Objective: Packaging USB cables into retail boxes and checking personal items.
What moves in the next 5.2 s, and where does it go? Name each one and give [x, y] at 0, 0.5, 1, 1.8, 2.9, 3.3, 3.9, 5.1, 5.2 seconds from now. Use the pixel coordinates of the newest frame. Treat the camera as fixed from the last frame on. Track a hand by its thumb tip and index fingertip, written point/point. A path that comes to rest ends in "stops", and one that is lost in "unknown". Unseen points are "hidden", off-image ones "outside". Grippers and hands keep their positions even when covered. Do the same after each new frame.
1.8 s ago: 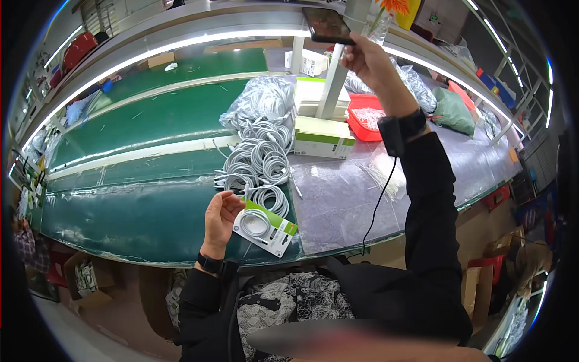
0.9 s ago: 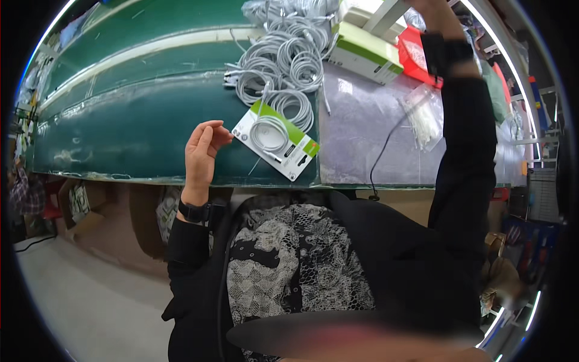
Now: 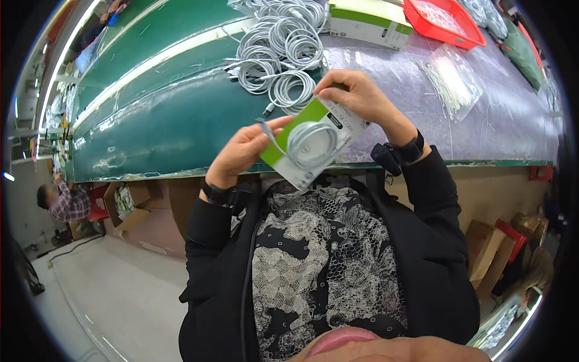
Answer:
green and white retail card with coiled USB cable: [314, 141] [314, 115] [324, 103] [339, 112] [342, 125] [342, 125] [351, 114] [358, 119] [358, 116]
left hand: [268, 128]/[287, 120] [291, 116]/[297, 107] [315, 133]/[318, 130] [326, 139]/[322, 131] [314, 130]/[313, 129] [325, 144]/[323, 135] [316, 142]/[317, 129] [339, 128]/[352, 120] [344, 134]/[356, 122]
right hand: [322, 95]/[316, 89] [325, 128]/[325, 108] [330, 125]/[328, 106] [340, 140]/[341, 126] [342, 150]/[349, 144] [345, 146]/[350, 140] [359, 136]/[364, 124] [368, 144]/[372, 142] [370, 144]/[371, 141]

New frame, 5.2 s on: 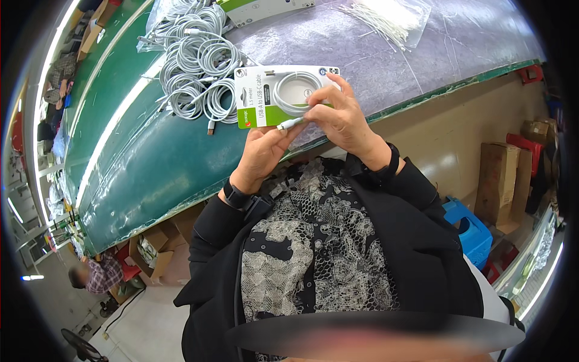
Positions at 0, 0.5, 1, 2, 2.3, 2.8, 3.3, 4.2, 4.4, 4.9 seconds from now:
green and white retail card with coiled USB cable: [287, 96] [290, 99] [294, 101] [296, 95] [297, 98] [297, 98] [287, 96] [285, 110] [284, 114] [274, 116]
left hand: [280, 121]/[289, 102] [287, 123]/[289, 99] [299, 119]/[294, 96] [298, 118]/[287, 110] [300, 126]/[287, 126] [291, 134]/[278, 131] [269, 118]/[281, 104] [275, 124]/[273, 108] [274, 130]/[274, 114] [263, 133]/[262, 116]
right hand: [315, 117]/[312, 115] [316, 117]/[317, 74] [323, 116]/[313, 81] [311, 114]/[312, 104] [313, 117]/[311, 109] [312, 119]/[308, 111] [308, 117]/[303, 107] [316, 80]/[314, 71] [284, 56]/[281, 48] [370, 18]/[370, 5]

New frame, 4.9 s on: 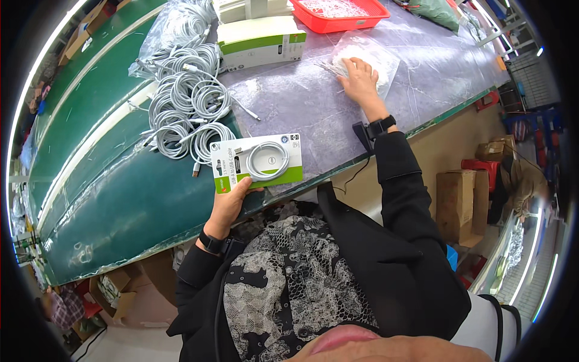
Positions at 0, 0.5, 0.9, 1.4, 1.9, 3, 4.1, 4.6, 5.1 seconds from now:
green and white retail card with coiled USB cable: [257, 162] [256, 161] [257, 156] [265, 143] [257, 97] [222, 98] [228, 99] [259, 104] [251, 119]
white zip tie: hidden hidden hidden [330, 66] [272, 128] [232, 135] [232, 141] hidden hidden
left hand: [246, 178]/[244, 161] [247, 176]/[244, 158] [248, 172]/[246, 156] [246, 160]/[247, 142] [230, 131]/[247, 126] [222, 138]/[226, 137] [223, 136]/[224, 148] [233, 135]/[255, 122] [254, 142]/[251, 122]
right hand: [345, 72]/[346, 61] [311, 63]/[310, 61] [314, 64]/[313, 63] [334, 59]/[332, 56] [286, 136]/[278, 132] [246, 138]/[247, 134] [244, 143]/[244, 138] [277, 132]/[273, 115] [316, 105]/[323, 79]

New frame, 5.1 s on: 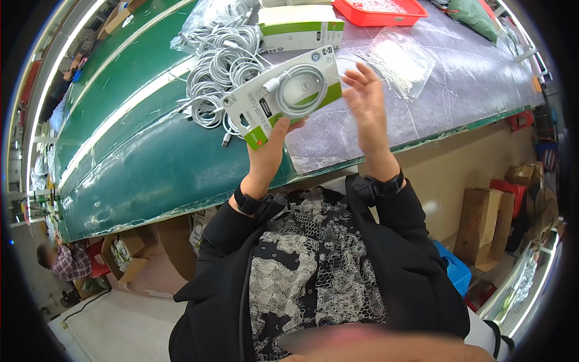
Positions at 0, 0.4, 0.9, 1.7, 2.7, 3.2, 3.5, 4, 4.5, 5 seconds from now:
green and white retail card with coiled USB cable: [284, 95] [290, 99] [301, 113] [296, 94] [325, 131] [340, 145] [340, 147] [326, 138] [305, 112] [338, 154]
white zip tie: hidden hidden hidden [309, 122] [334, 99] [372, 117] [371, 118] [336, 90] [293, 87] [332, 118]
left hand: [285, 117]/[284, 99] [291, 121]/[287, 103] [293, 128]/[296, 114] [275, 116]/[286, 104] [304, 142]/[309, 121] [312, 153]/[320, 136] [312, 152]/[324, 136] [312, 148]/[315, 126] [291, 134]/[285, 116] [315, 162]/[317, 144]
right hand: [349, 88]/[357, 66] [316, 102]/[348, 67] [315, 144]/[306, 121] [320, 129]/[318, 122] [312, 136]/[310, 128] [312, 144]/[310, 123] [313, 153]/[314, 125] [343, 142]/[346, 135] [328, 128]/[329, 123] [325, 145]/[332, 128]

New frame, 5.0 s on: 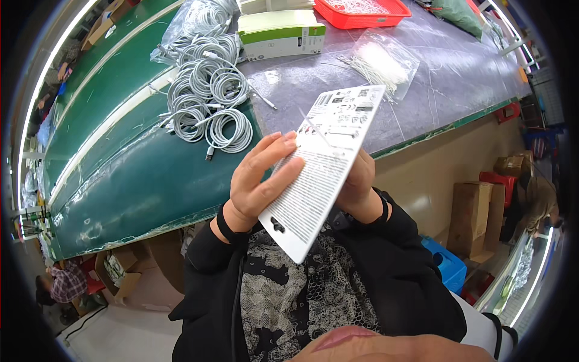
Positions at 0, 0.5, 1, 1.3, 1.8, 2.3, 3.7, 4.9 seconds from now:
green and white retail card with coiled USB cable: [323, 166] [323, 165] [323, 164] [323, 165] [320, 162] [317, 163] [269, 119] [308, 158]
white zip tie: [315, 129] [326, 135] [329, 132] [340, 139] [339, 131] [338, 135] [286, 136] [298, 118]
left hand: [299, 175]/[300, 158] [300, 173]/[304, 160] [300, 172]/[305, 158] [300, 172]/[308, 160] [300, 170]/[306, 155] [297, 170]/[304, 153] [264, 146]/[254, 128] [294, 171]/[290, 154]
right hand: [309, 157]/[315, 139] [314, 157]/[318, 136] [310, 158]/[315, 134] [310, 165]/[315, 140] [314, 159]/[316, 136] [310, 159]/[311, 134] [297, 142]/[296, 135] [308, 150]/[304, 135]

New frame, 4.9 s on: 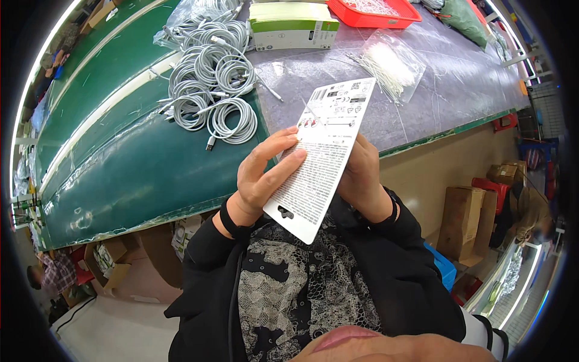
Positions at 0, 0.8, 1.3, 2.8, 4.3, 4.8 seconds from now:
green and white retail card with coiled USB cable: [320, 156] [297, 122] [293, 113] [272, 99] [289, 115] [281, 104]
white zip tie: [313, 114] [308, 151] [308, 136] hidden hidden hidden
left hand: [304, 168]/[304, 150] [280, 145]/[284, 122] [279, 138]/[285, 128] [260, 116]/[263, 104] [292, 133]/[283, 108] [286, 125]/[275, 101]
right hand: [320, 147]/[318, 132] [316, 128]/[317, 113] [309, 141]/[306, 134] [297, 106]/[304, 86] [289, 129]/[282, 117] [293, 108]/[291, 84]

